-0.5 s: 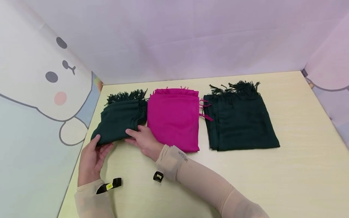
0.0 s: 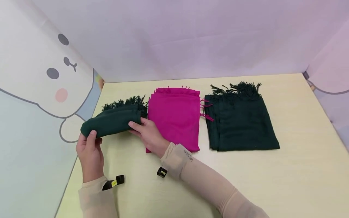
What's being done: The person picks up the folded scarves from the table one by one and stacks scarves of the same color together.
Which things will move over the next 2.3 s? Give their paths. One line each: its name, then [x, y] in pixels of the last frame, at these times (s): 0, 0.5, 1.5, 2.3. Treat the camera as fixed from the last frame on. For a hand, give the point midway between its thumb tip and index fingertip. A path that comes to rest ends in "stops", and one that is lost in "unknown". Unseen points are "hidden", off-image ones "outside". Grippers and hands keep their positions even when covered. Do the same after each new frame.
dark green fringed scarf: [115, 121] [108, 122] [118, 113] hidden
left hand: [90, 128] [83, 130] [92, 125] unknown
right hand: [126, 120] [126, 119] [139, 109] unknown

